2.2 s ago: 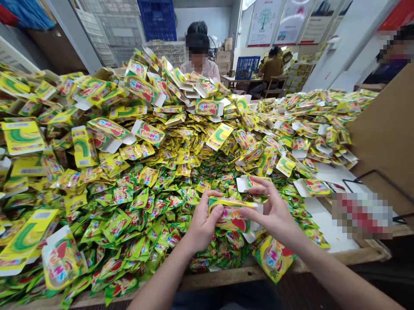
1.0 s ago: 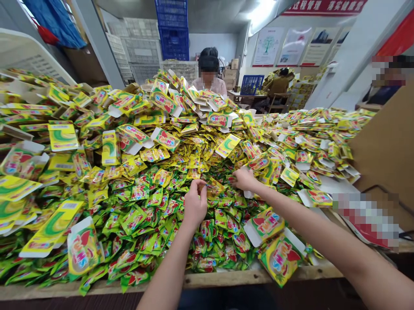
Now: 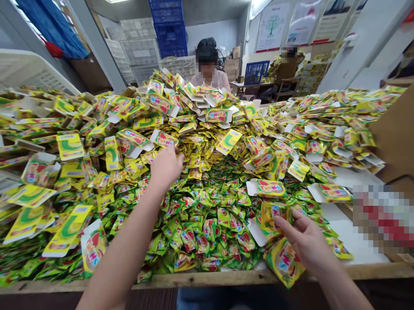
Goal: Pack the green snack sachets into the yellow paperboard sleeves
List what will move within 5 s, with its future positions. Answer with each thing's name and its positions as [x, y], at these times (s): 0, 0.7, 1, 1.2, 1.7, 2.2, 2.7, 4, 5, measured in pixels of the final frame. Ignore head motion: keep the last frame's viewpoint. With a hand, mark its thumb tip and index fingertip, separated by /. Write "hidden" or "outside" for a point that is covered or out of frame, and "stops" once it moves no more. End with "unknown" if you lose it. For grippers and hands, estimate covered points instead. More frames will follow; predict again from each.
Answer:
yellow paperboard sleeve: [165, 139] [176, 125] [214, 166] [232, 197] [238, 218] [233, 218] [231, 215] [238, 230] [242, 232]
yellow snack sachet: [274, 215] [292, 225] [295, 228] [290, 226] [257, 208] [248, 201] [241, 201] hidden hidden
green snack sachet: [289, 214] [315, 224] [315, 223] [309, 220] [276, 212] [257, 200] hidden hidden hidden
left hand: [183, 156]/[179, 152] [192, 134]/[170, 123] [234, 180]/[214, 149] [243, 210]/[232, 183] [243, 222]/[236, 200] [239, 225]/[232, 200] [235, 221]/[227, 198] [238, 240]/[243, 211] [239, 242]/[248, 213]
right hand: [271, 218]/[270, 209] [295, 226]/[287, 209] [300, 227]/[287, 210] [297, 227]/[287, 211] [257, 211]/[254, 200] [241, 207]/[241, 203] [238, 198]/[236, 201] [243, 221]/[239, 213] [247, 231]/[244, 228]

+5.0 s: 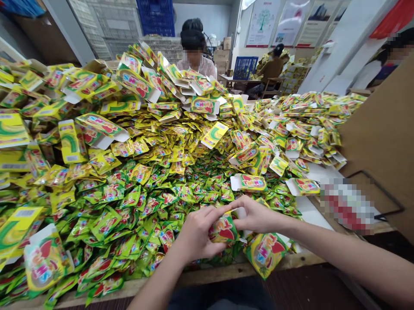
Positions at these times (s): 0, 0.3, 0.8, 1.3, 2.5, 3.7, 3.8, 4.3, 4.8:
yellow paperboard sleeve: [224, 229] [228, 228] [220, 216] [224, 227] hidden hidden hidden hidden hidden
yellow snack sachet: hidden hidden hidden hidden hidden [200, 252] [196, 256] [207, 240] [195, 208]
green snack sachet: hidden hidden hidden hidden [221, 178] [226, 262] [221, 265] [223, 265] [215, 208]
left hand: [221, 239]/[231, 209] [222, 239]/[230, 211] [222, 215]/[214, 203] [209, 221]/[208, 209] [181, 153]/[183, 150] [201, 248]/[211, 255] [197, 248]/[210, 263] [211, 234]/[204, 258] [203, 212]/[208, 213]
right hand: [229, 227]/[226, 225] [223, 225]/[231, 221] [218, 221]/[233, 208] [231, 214]/[232, 208] [216, 182]/[219, 176] [233, 256]/[228, 264] [236, 262]/[227, 270] [235, 266]/[218, 268] [228, 209]/[219, 198]

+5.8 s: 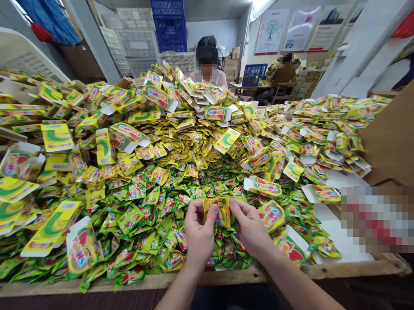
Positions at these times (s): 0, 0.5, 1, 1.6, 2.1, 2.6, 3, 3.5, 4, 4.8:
yellow paperboard sleeve: [129, 133] [129, 133] [167, 158] [226, 197] [230, 207] [223, 207] [219, 210] [220, 209] [223, 203] hidden
yellow snack sachet: [217, 211] [248, 214] [269, 218] [258, 189] [252, 199] [237, 193] [228, 197] hidden hidden hidden
green snack sachet: [231, 212] [262, 210] [284, 215] [282, 192] [267, 201] hidden hidden hidden hidden hidden
left hand: [217, 203]/[212, 209] [153, 157]/[155, 152] unknown
right hand: [228, 201]/[221, 206] [246, 214]/[242, 211] [269, 219]/[264, 213] [263, 193]/[264, 182] [249, 202]/[237, 196] [229, 200]/[233, 194] [228, 201]/[229, 201] [221, 220]/[221, 218] [226, 206]/[219, 209] [287, 119]/[275, 126]

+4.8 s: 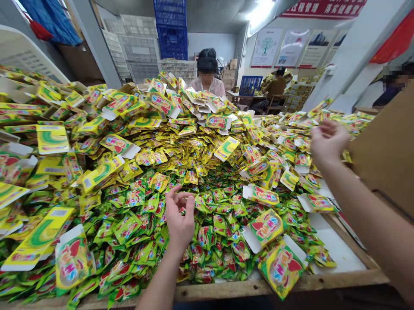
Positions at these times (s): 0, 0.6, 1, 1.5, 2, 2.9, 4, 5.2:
yellow paperboard sleeve: [103, 173] [103, 173] [103, 173] [103, 173] [103, 169] [230, 208] [222, 217] [227, 220]
yellow snack sachet: hidden hidden [185, 167] [225, 215] [247, 225] [259, 197] [230, 203] hidden
green snack sachet: hidden [217, 188] [238, 192] [236, 210] [258, 217] [275, 201] [236, 203] hidden
left hand: [191, 195]/[182, 186] [192, 175]/[193, 172] [194, 175]/[196, 171] [224, 206]/[223, 204] [139, 176]/[124, 164] [231, 215]/[225, 197] [225, 219]/[219, 203] [228, 227]/[226, 208]
right hand: [285, 131]/[274, 136] [213, 191]/[212, 188] [235, 190]/[233, 188] [231, 202]/[226, 209] [242, 224]/[237, 218] [253, 202]/[256, 192] [227, 203]/[223, 202] [223, 227]/[224, 233]

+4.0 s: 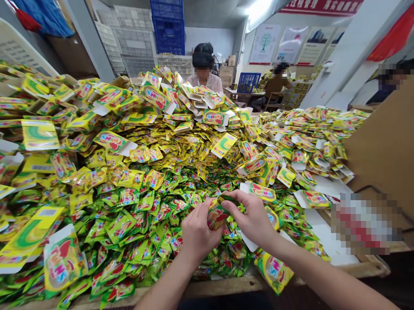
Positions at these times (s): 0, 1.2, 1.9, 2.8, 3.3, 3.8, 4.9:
yellow snack sachet: hidden hidden hidden hidden hidden [202, 171] [255, 233]
green snack sachet: hidden hidden hidden hidden hidden [225, 169] [271, 224]
left hand: [221, 218]/[215, 201] [225, 225]/[222, 206] [218, 214]/[215, 197] [217, 212]/[215, 204] [206, 188]/[205, 174] [204, 176]/[207, 173] [123, 146]/[128, 138]
right hand: [223, 201]/[220, 200] [219, 225]/[220, 231] [230, 216]/[230, 221] [229, 224]/[230, 206] [237, 157]/[235, 156] [222, 168]/[228, 175] [260, 230]/[255, 216]

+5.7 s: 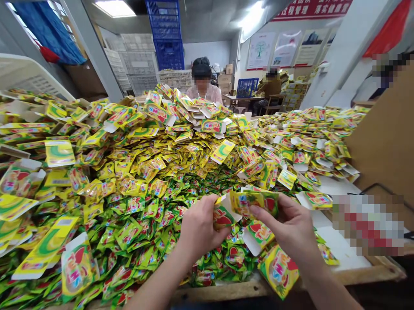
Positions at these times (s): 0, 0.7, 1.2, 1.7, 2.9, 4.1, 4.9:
yellow paperboard sleeve: [224, 212] [221, 216] [217, 216] [215, 214] [220, 214] hidden hidden
yellow snack sachet: [246, 203] [236, 203] [226, 201] hidden hidden hidden hidden
green snack sachet: [269, 203] [251, 203] [237, 201] hidden hidden hidden hidden
left hand: [223, 223]/[220, 202] [228, 220]/[219, 205] [219, 221]/[213, 205] [216, 220]/[211, 205] [227, 224]/[212, 206] [185, 219]/[180, 207] [181, 171]/[183, 170]
right hand: [250, 209]/[252, 199] [231, 205]/[238, 211] [220, 204]/[224, 200] [223, 202]/[220, 198] [224, 219]/[218, 216] unknown

